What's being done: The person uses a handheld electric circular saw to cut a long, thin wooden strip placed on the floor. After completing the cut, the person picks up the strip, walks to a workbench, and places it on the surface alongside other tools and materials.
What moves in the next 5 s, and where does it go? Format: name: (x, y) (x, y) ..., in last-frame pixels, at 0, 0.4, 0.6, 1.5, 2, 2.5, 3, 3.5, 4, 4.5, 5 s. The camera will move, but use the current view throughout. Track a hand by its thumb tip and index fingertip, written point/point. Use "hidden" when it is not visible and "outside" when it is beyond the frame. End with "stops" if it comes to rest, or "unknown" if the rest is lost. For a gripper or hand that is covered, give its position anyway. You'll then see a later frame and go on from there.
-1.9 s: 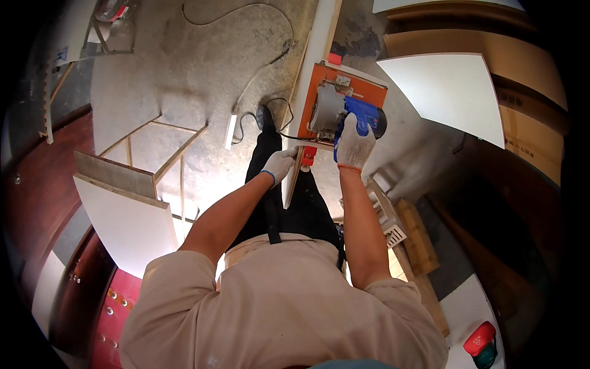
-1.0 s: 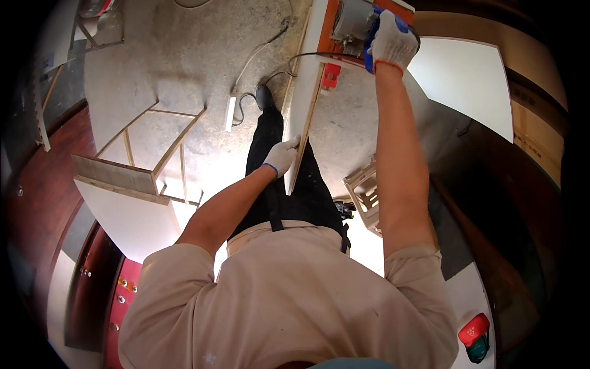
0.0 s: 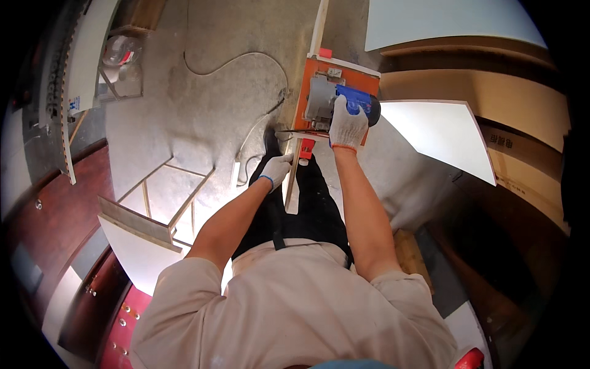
circular saw with blue handle and orange base: (336, 101) (342, 99) (341, 93) (346, 24) (345, 17) outside outside outside (393, 84) (399, 134) (391, 100)
long white laminated board: (296, 152) (298, 148) (298, 150) (302, 127) (301, 126) (301, 106) (302, 99) (302, 95) (305, 90) (301, 112) (295, 126)
left hand: (289, 168)/(296, 155) (293, 171)/(300, 157) (293, 172)/(298, 161) (296, 162)/(301, 154) (306, 107)/(309, 96) (305, 108)/(309, 97) (305, 110)/(309, 99) (313, 106)/(309, 99) (309, 103)/(304, 97) (302, 116)/(299, 117) (287, 166)/(289, 165)
right hand: (344, 96)/(343, 104) (352, 102)/(348, 108) (348, 97)/(348, 103) (364, 17)/(362, 30) (363, 7)/(361, 20) outside outside outside (440, 77)/(427, 82) (442, 136)/(429, 140) (456, 101)/(439, 111)

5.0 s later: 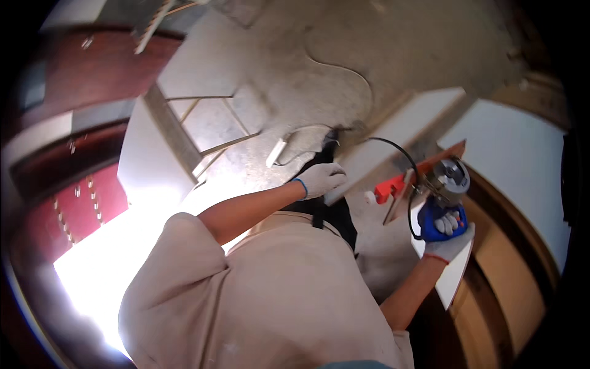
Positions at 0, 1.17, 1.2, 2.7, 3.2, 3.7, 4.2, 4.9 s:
circular saw with blue handle and orange base: (439, 192) (366, 159) (367, 159) (125, 184) (137, 182) (142, 176) stops
long white laminated board: (369, 159) (446, 175) (446, 175) (446, 175) (446, 175) (446, 175) (446, 175) (377, 134)
left hand: (346, 181)/(344, 180) (372, 192)/(362, 162) (372, 191)/(362, 161) (142, 187)/(139, 189) (151, 178)/(152, 185) (163, 167)/(161, 172) (150, 188)/(149, 181) (290, 154)/(293, 150)
right hand: (474, 222)/(460, 220) (410, 133)/(388, 140) (411, 133)/(388, 140) (450, 218)/(454, 220) (465, 195)/(462, 205) (439, 179)/(441, 188) (393, 161)/(406, 152) (394, 149)/(405, 151)

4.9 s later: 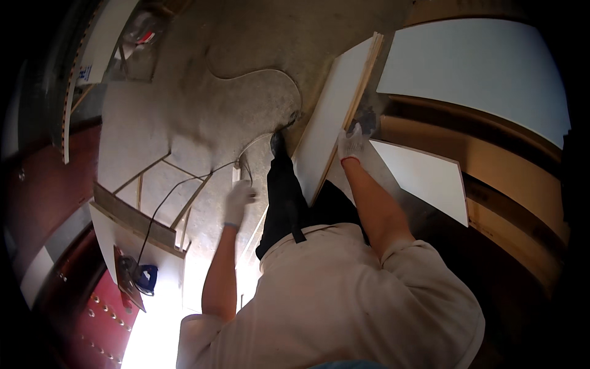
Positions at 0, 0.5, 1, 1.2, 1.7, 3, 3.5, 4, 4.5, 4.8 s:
long white laminated board: (318, 143) (372, 143) (379, 129) (377, 128) (363, 133) (274, 268) (255, 295) (248, 316) (247, 336) (237, 327)
left hand: (246, 191)/(247, 185) (331, 174)/(320, 168) (313, 170)/(306, 166) (315, 170)/(306, 166) (321, 169)/(312, 166) (288, 255)/(278, 251) (276, 282)/(267, 282) (260, 291)/(254, 288) (261, 287)/(259, 285) (255, 300)/(250, 297)
right hand: (343, 130)/(354, 125) (337, 134)/(339, 140) (327, 136)/(327, 138) (325, 134)/(326, 139) (326, 136)/(327, 145) (294, 198)/(299, 190) (295, 184)/(293, 185) (293, 197)/(304, 196) (270, 270)/(260, 265) (269, 269)/(272, 265)

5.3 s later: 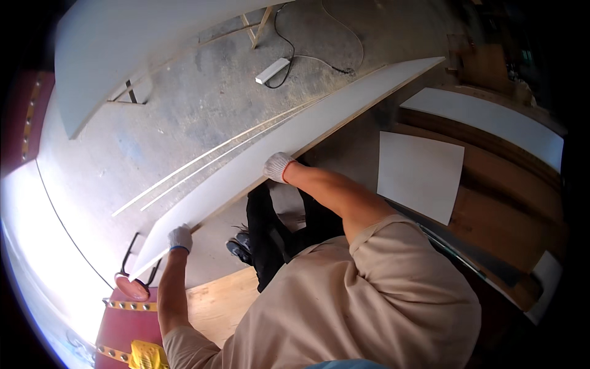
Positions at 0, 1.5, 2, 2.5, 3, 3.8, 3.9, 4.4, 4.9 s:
long white laminated board: (254, 166) (555, 145) (550, 113) (499, 38) (513, 38) (534, 87) (535, 94) (524, 110) (518, 121)

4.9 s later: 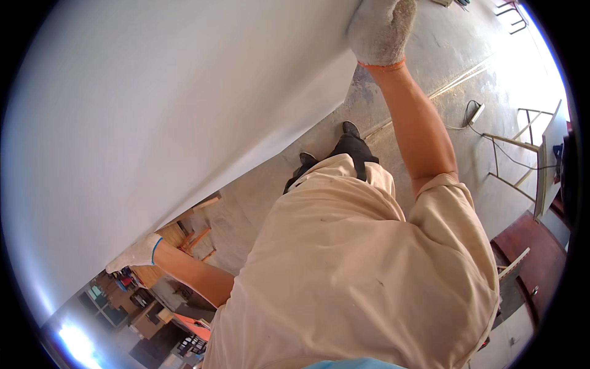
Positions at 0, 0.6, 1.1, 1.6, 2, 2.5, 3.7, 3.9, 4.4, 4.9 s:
long white laminated board: (171, 115) (156, 95) (138, 72) (323, 105) stops
bunch of long thin wooden strips: (441, 90) (441, 90) (441, 90) (441, 90) (441, 90) (441, 90) (449, 83) (448, 82) (489, 73) (497, 85)
left hand: (101, 262)/(96, 241) (99, 242)/(95, 217) (98, 217)/(100, 202) (227, 187)/(226, 188) (287, 140)/(281, 139) (430, 49)/(422, 50) (464, 38)/(465, 40) (465, 35)/(466, 37) (461, 42)/(459, 40) (509, 73)/(498, 76)
right hand: outside/(348, 1) outside/(275, 2) outside (393, 159)/(396, 168) (418, 174)/(413, 180) (425, 185)/(415, 190) (432, 96)/(432, 100) (430, 96)/(429, 98) (473, 87)/(468, 89) (513, 92)/(508, 100)

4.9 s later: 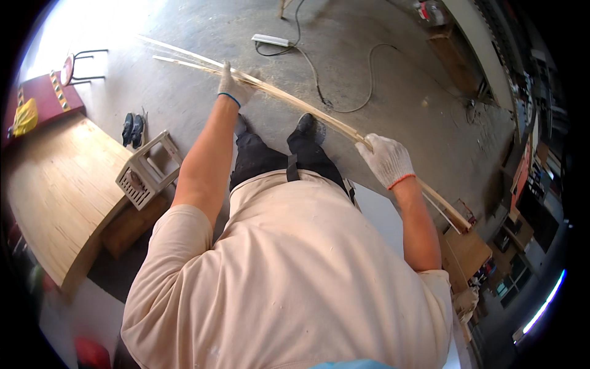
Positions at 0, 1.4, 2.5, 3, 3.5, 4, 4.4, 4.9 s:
bunch of long thin wooden strips: (300, 104) (293, 83) outside (478, 57) (463, 64) (414, 68) (400, 68) (305, 52)
left hand: (225, 64)/(241, 72) (46, 58)/(53, 56) outside (282, 67)/(290, 56) (276, 91)/(280, 90) (300, 103)/(294, 103) (295, 105)/(296, 97) (330, 74)/(326, 79)
right hand: (361, 145)/(372, 146) (395, 144)/(405, 142) unknown

